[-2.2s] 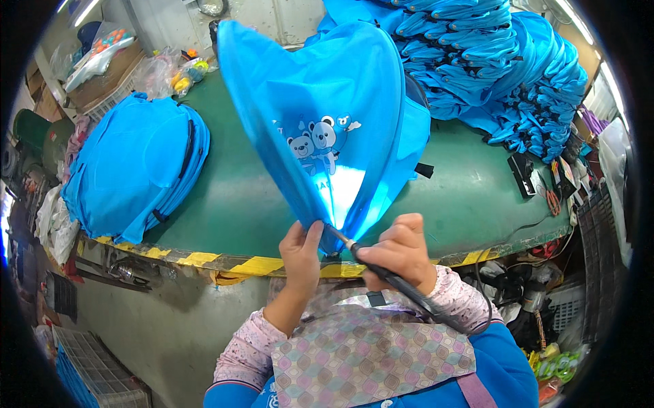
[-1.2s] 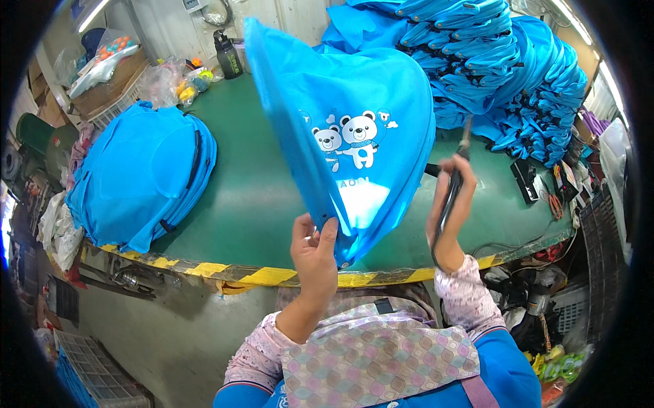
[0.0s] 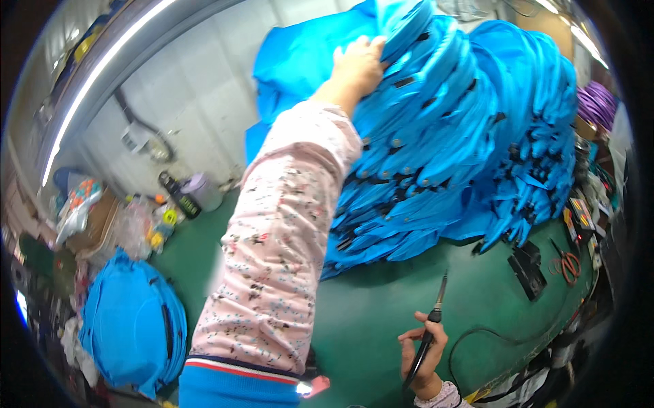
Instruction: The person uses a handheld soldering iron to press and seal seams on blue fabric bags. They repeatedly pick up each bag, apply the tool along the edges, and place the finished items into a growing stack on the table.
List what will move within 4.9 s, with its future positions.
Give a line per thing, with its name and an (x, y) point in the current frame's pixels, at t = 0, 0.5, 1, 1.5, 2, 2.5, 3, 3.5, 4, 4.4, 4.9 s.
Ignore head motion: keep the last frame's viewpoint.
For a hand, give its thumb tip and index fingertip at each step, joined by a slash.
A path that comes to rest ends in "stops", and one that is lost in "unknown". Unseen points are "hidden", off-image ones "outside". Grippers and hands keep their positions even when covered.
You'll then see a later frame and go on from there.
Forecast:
black soldering iron: (430, 328) (441, 349) outside (351, 388) (282, 389) (353, 400) (297, 348) outside outside outside (317, 398)
blue fabric bag with bear print: (342, 53) (252, 82) (252, 82) (252, 82) hidden hidden hidden hidden hidden hidden hidden
blue fabric bag with bear print: (130, 319) (130, 319) (132, 325) (147, 314) (212, 358) (222, 380) (233, 361) (238, 346) (242, 347) (245, 346) (254, 330)
left hand: (386, 65)/(381, 39) (214, 356)/(200, 336) (187, 337)/(184, 319) (61, 304)/(60, 292) (146, 364)/(140, 347) outside (283, 401)/(286, 387) (300, 402)/(288, 377) (303, 403)/(291, 378) (293, 404)/(283, 387) (254, 392)/(254, 379)
right hand: (406, 339)/(429, 322) (426, 356)/(441, 335) outside (332, 392)/(341, 379) (245, 380)/(259, 374) (313, 389)/(354, 384) (256, 352)/(281, 311) outside outside outside (294, 402)/(295, 405)

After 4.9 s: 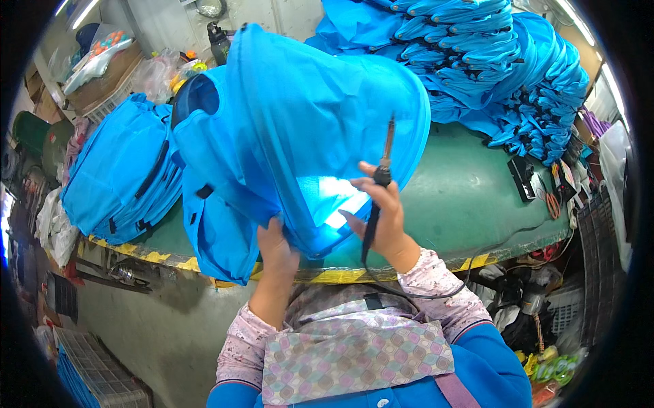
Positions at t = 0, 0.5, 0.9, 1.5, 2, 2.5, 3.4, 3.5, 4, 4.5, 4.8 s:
black soldering iron: (380, 186) (382, 196) (371, 265) (448, 159) (439, 146) (453, 138) (408, 272) (385, 274) (368, 277) (389, 248) (383, 211)
blue fabric bag with bear print: (294, 145) (299, 143) (303, 140) (299, 151) (285, 160) (245, 133) (325, 128) (325, 126) (325, 127) (323, 126) (316, 128)
left hand: (280, 213)/(280, 200) (325, 220)/(312, 200) (327, 213)/(317, 201) (313, 230)/(306, 209) (176, 97)/(174, 86) outside (334, 213)/(327, 191) (331, 211)/(327, 195) (330, 210)/(326, 197) (329, 209)/(325, 198) (310, 231)/(297, 215)
right hand: (340, 208)/(362, 185) (354, 218)/(366, 201) (346, 250)/(350, 235) (415, 160)/(440, 142) (407, 151)/(440, 129) (363, 164)/(435, 134) (380, 255)/(388, 240) (367, 261)/(370, 249) (351, 260)/(353, 252) (360, 240)/(366, 227) (361, 231)/(361, 217)

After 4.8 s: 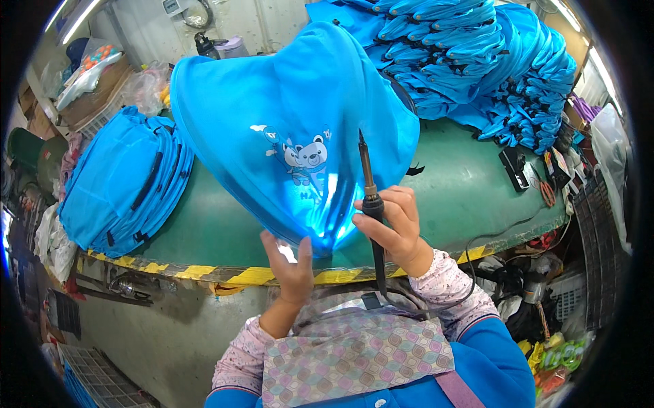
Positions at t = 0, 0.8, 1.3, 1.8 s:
black soldering iron: (373, 209) (352, 271) (437, 176) (404, 97)
blue fabric bag with bear print: (305, 133) (335, 131) (322, 126) (313, 63)
left hand: (304, 234)/(291, 218) (319, 216)/(317, 217) (307, 212)/(299, 204) (329, 147)/(306, 107)
right hand: (353, 230)/(351, 216) (335, 257)/(328, 244) (417, 173)/(431, 157) (351, 124)/(394, 82)

